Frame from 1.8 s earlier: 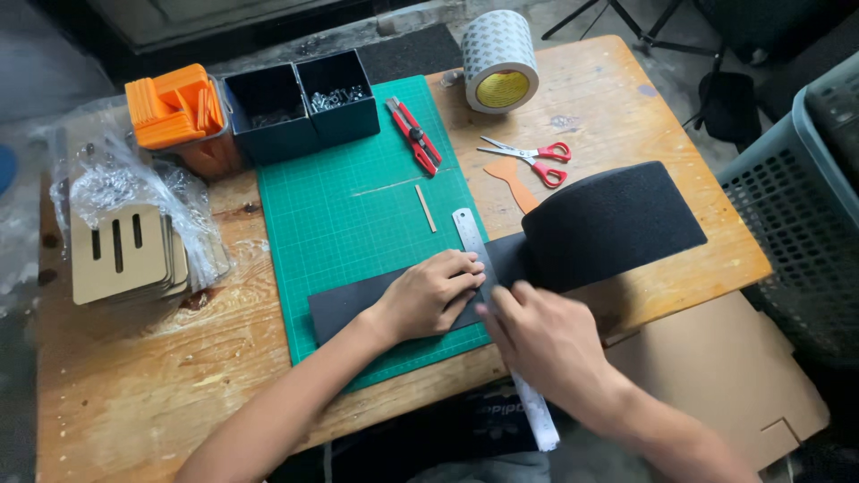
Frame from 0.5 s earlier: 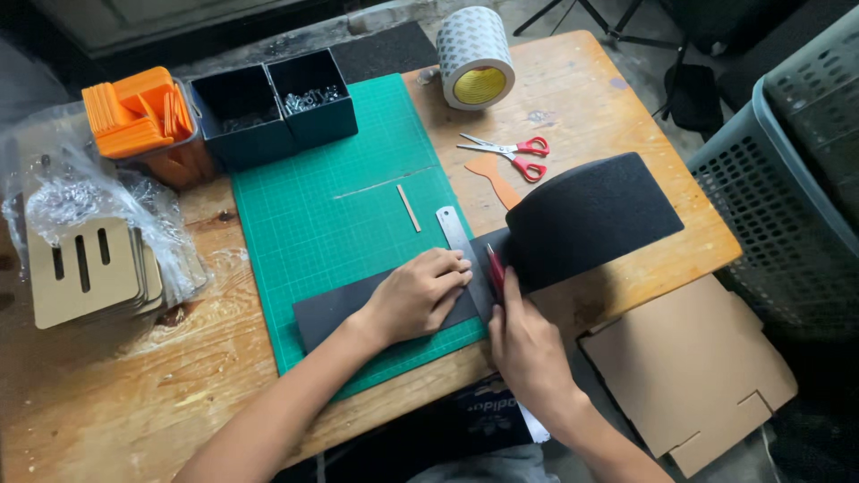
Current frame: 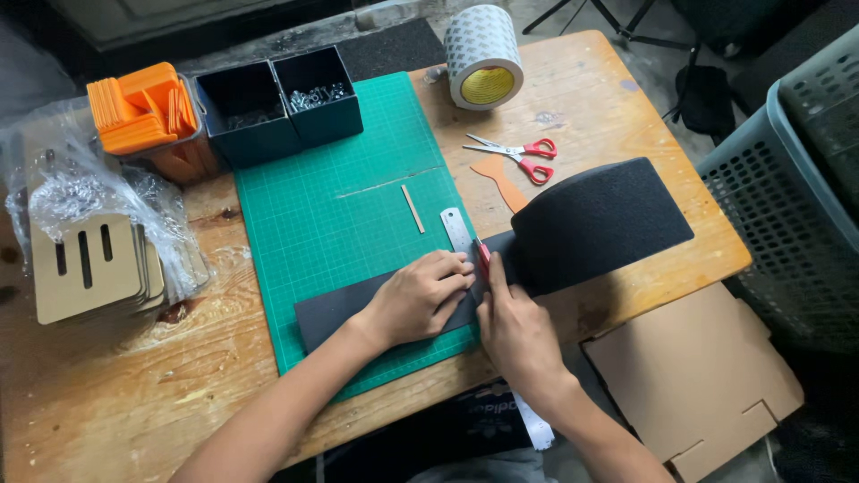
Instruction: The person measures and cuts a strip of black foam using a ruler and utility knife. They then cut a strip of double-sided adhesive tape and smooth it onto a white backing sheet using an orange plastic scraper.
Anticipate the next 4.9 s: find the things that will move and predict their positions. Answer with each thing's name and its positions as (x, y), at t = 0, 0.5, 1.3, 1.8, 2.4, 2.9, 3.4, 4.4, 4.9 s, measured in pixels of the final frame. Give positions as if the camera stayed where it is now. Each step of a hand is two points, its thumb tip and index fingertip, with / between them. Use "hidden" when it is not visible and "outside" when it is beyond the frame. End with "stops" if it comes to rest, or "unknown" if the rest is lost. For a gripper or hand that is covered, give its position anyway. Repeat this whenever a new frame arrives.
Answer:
red utility knife: (485, 260) (487, 262) (482, 263) (504, 315) (518, 307) (484, 263) (520, 345) (412, 142) (416, 140)
steel ruler: (478, 290) (478, 299) (477, 294) (491, 318) (494, 323) (480, 307) (497, 326) stops
right hand: (490, 298)/(493, 256) (493, 298)/(497, 259) (491, 306)/(495, 264) (535, 379)/(514, 314) (524, 352)/(529, 299) (492, 303)/(495, 266) (527, 398)/(532, 346) (409, 161)/(430, 166) (418, 167)/(442, 154)

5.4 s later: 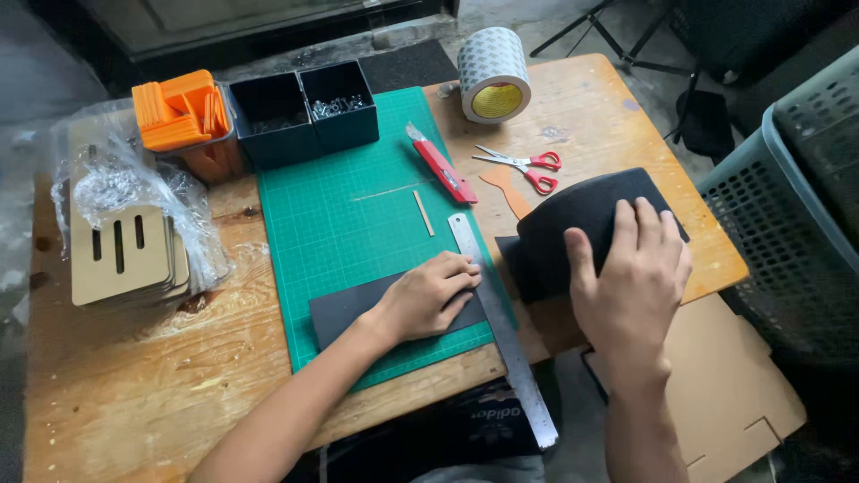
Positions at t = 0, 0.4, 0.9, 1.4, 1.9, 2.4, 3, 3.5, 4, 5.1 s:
steel ruler: (499, 323) (499, 323) (499, 323) (499, 323) (499, 323) (499, 323) (499, 323) (493, 310) (548, 294) (503, 216)
black foam roll: (595, 228) (564, 240) (583, 236) (583, 236) (583, 236) (596, 226) (526, 135) (527, 127) stops
red-handled scissors: (523, 165) (523, 165) (523, 165) (499, 182) (474, 200) stops
left hand: (472, 293)/(478, 285) (471, 294)/(479, 283) (470, 294)/(474, 288) (470, 293)/(473, 288) (472, 294)/(474, 287) (473, 292)/(479, 284) (470, 294)/(476, 285) (472, 295)/(478, 283) (467, 298)/(458, 294) (351, 330)/(329, 294)
right hand: (574, 233)/(625, 204) (604, 291)/(616, 182) (551, 158)/(545, 147) (530, 176)/(505, 177) (525, 145)/(516, 141) (612, 245)/(540, 206) (557, 144)/(488, 101) (481, 356)/(502, 327) (569, 343)/(568, 305) (446, 288)/(453, 290)

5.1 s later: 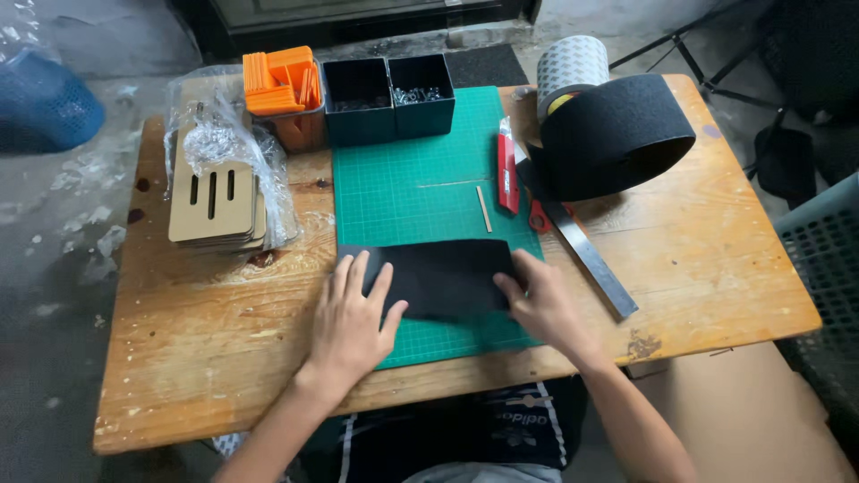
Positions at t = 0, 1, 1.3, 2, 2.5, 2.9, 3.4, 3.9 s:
steel ruler: (564, 224) (564, 224) (564, 224) (564, 224) (564, 224) (567, 231) (532, 181) (525, 164)
black foam strip: (432, 279) (410, 176) stops
white patterned double-sided tape roll: (572, 74) (568, 78) (568, 72) (517, 246) (511, 277) stops
left hand: (404, 305)/(388, 268) (480, 276)/(483, 252) (489, 256)/(492, 237) (486, 269)/(460, 276) (461, 290)/(457, 304) stops
right hand: (500, 281)/(507, 285) (562, 83)/(554, 27) (567, 98)/(547, 30) (550, 301)/(518, 195) (543, 325)/(541, 227) (578, 284)/(603, 279) (540, 237)/(563, 233) (559, 220)/(581, 211)

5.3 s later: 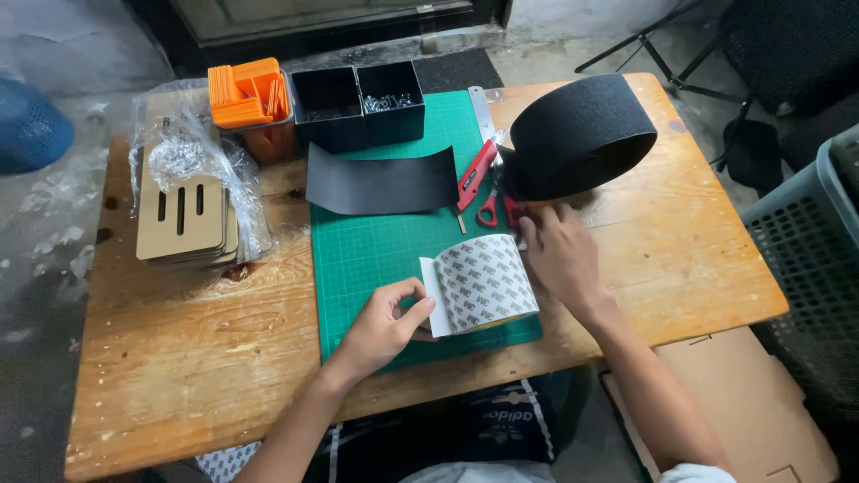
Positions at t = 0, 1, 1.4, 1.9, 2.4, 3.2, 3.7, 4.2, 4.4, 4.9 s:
orange plastic scraper: (534, 205) (548, 216) stops
white patterned double-sided tape roll: (486, 282) (587, 284) (604, 279) (613, 271) (606, 269) (618, 273) (614, 269) (612, 260) stops
left hand: (438, 298)/(438, 312) (375, 336)/(368, 353) (360, 332)/(354, 340) (348, 352)/(341, 329) (357, 356)/(351, 323) (354, 364)/(352, 325) (352, 360)/(349, 323) (350, 348)/(349, 312) stops
right hand: (518, 220)/(536, 217) (632, 313)/(624, 259) (576, 328)/(630, 257) (598, 293)/(640, 247) (593, 290)/(634, 245) (606, 294)/(653, 252) (605, 289)/(648, 248) (602, 278)/(645, 236) stops

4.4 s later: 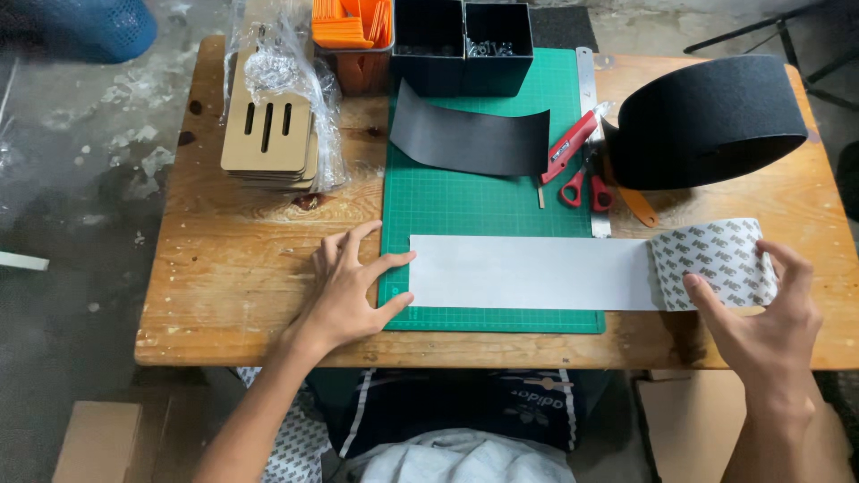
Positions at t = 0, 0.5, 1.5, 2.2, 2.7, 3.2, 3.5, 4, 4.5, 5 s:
white patterned double-sided tape roll: (713, 264) (713, 263) (715, 260) (754, 257) (761, 253) (756, 252) (755, 255) (739, 261) (734, 261) (740, 257)
right hand: (695, 282)/(760, 247) (697, 282)/(759, 246) (694, 280)/(759, 245) (742, 273)/(787, 250) (698, 280)/(785, 248) (689, 283)/(777, 250) (688, 283)/(775, 253) (685, 289)/(774, 256) (681, 286)/(770, 262) (681, 278)/(775, 260)

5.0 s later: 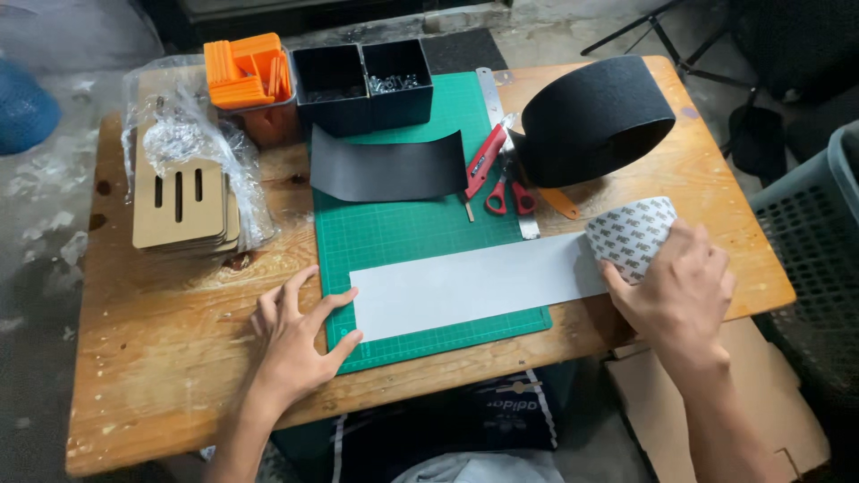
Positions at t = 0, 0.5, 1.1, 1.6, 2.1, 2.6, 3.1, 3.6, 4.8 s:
red-handled scissors: (507, 181) (505, 183) (525, 192) (557, 233) (579, 346) (580, 361) (566, 364) (566, 363) (557, 363)
white patterned double-sided tape roll: (632, 239) (648, 230) stops
right hand: (604, 264)/(677, 231) (498, 204)/(522, 203) (540, 225)/(548, 239) (562, 267)/(569, 260) (581, 381)/(597, 384) (583, 384)/(592, 399) (565, 392)/(579, 402) (565, 390)/(581, 403) (553, 391)/(578, 403)

